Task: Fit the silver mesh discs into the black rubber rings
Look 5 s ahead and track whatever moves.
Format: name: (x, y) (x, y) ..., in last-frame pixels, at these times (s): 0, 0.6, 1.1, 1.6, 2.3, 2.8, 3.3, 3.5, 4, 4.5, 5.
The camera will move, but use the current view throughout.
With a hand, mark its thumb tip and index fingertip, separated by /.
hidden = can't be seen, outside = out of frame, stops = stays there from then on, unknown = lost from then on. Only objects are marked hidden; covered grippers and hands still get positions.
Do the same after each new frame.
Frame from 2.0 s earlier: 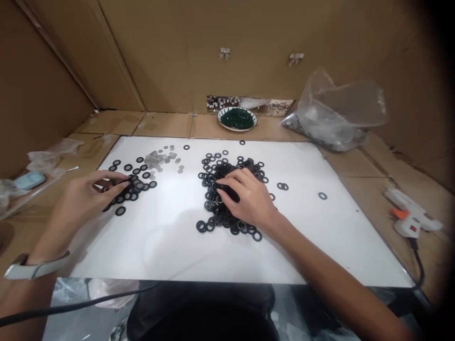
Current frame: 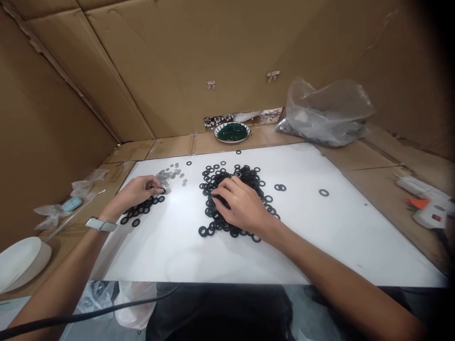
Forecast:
silver mesh disc: hidden hidden hidden (164, 189) (205, 187) (197, 184) (166, 164) (168, 164) stops
silver mesh disc: hidden hidden hidden hidden hidden (213, 193) (174, 188) hidden hidden hidden hidden
left hand: (166, 189)/(160, 189) (149, 191)/(145, 192) (166, 193)/(162, 192) (169, 192)/(163, 191) (205, 186)/(203, 187) (195, 181)/(194, 182) (164, 163)/(165, 163) (166, 163)/(168, 163) (172, 164)/(172, 165) (166, 164)/(167, 161) (168, 164)/(168, 162)
right hand: (215, 197)/(212, 195) (215, 196)/(213, 194) (216, 195)/(214, 193) (217, 195)/(215, 193) (214, 193)/(211, 188) (214, 192)/(212, 190) (181, 189)/(176, 191) (171, 190)/(173, 188) (176, 188)/(178, 184) (168, 195)/(169, 186) (175, 178)/(178, 171)

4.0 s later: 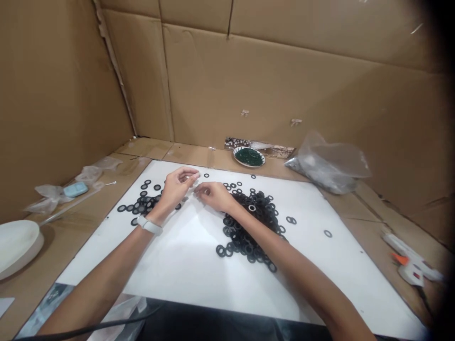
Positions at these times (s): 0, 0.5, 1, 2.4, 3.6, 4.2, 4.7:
silver mesh disc: (198, 176) (193, 175) (193, 173) (222, 202) (235, 213) (238, 216) (237, 218)
black rubber ring: hidden hidden hidden (242, 203) (236, 213) (238, 216) (238, 218)
left hand: (201, 174)/(197, 174) (192, 171)/(191, 168) (192, 172)/(191, 169) (223, 205)/(224, 194) (236, 218)/(233, 210) (238, 217)/(235, 211) (237, 217)/(225, 216)
right hand: (193, 197)/(195, 193) (183, 202)/(184, 193) (196, 187)/(199, 180) (245, 205)/(240, 204) (240, 212)/(237, 214) (242, 213)/(239, 216) (240, 218)/(242, 222)

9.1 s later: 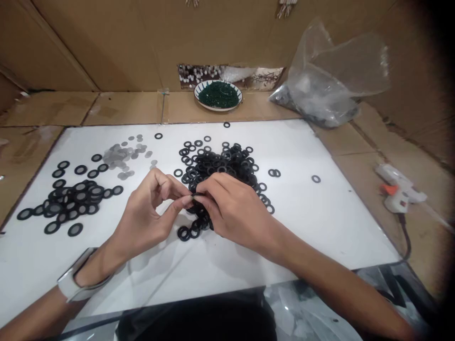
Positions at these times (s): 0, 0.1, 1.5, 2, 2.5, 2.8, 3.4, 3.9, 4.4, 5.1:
silver mesh disc: (194, 196) (194, 196) (193, 189) (194, 188) (194, 192) (195, 191) (196, 192) (196, 192) (199, 194) (192, 187)
black rubber ring: (195, 195) (195, 191) (193, 188) (195, 186) (195, 191) (196, 190) (197, 191) (197, 192) (200, 192) (192, 187)
left hand: (188, 199)/(164, 200) (187, 197)/(163, 200) (185, 189)/(169, 184) (188, 191)/(190, 181) (190, 191)/(186, 193) (191, 192)/(187, 191) (191, 190)/(189, 191) (190, 189)/(189, 192) (193, 194)/(194, 193) (189, 190)/(188, 194)
right hand: (198, 195)/(198, 198) (200, 193)/(199, 195) (186, 200)/(196, 194) (185, 193)/(193, 190) (196, 194)/(199, 196) (197, 192)/(200, 195) (198, 193)/(202, 198) (200, 194)/(202, 199) (206, 193)/(203, 198) (191, 197)/(198, 192)

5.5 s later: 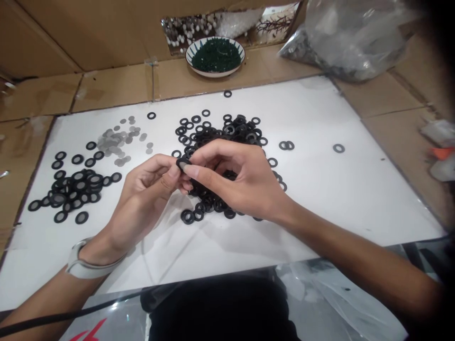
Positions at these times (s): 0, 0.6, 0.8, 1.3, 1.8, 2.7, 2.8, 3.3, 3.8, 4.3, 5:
silver mesh disc: (183, 166) (185, 164) (191, 170) (193, 180) stops
black rubber ring: (183, 165) (185, 163) (191, 170) (193, 180) (192, 182) stops
left hand: (180, 168)/(182, 176) (182, 170)/(184, 172) (186, 176)/(187, 177) (192, 189)/(197, 169) (195, 191)/(197, 169) (193, 188)/(197, 170) (192, 189)/(197, 171) (194, 189)/(198, 170) (191, 187)/(200, 171) stops
right hand: (178, 171)/(190, 170) (182, 173)/(191, 168) (183, 177)/(197, 171) (192, 185)/(194, 183) (191, 187)/(197, 185) (188, 192)/(191, 184) (188, 192)/(191, 184) (189, 188)/(191, 184) (185, 190)/(191, 186) (187, 188)/(189, 187) (189, 186)/(192, 184)

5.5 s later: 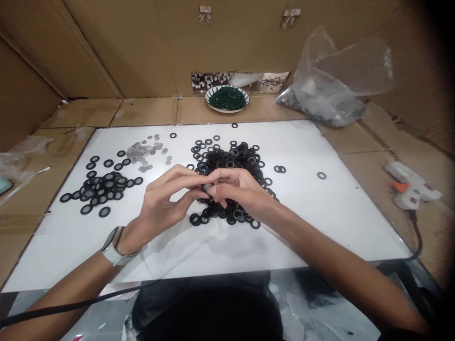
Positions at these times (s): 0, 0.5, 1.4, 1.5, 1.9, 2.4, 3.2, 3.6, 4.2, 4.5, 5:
left hand: (205, 191)/(217, 177) (206, 193)/(217, 178) (205, 192)/(208, 176) (205, 192)/(208, 176) (205, 193)/(213, 177) (209, 196)/(210, 181) (212, 199)/(202, 185) (211, 196)/(208, 184) (206, 197)/(217, 176) (204, 194)/(216, 176) (204, 193)/(217, 179)

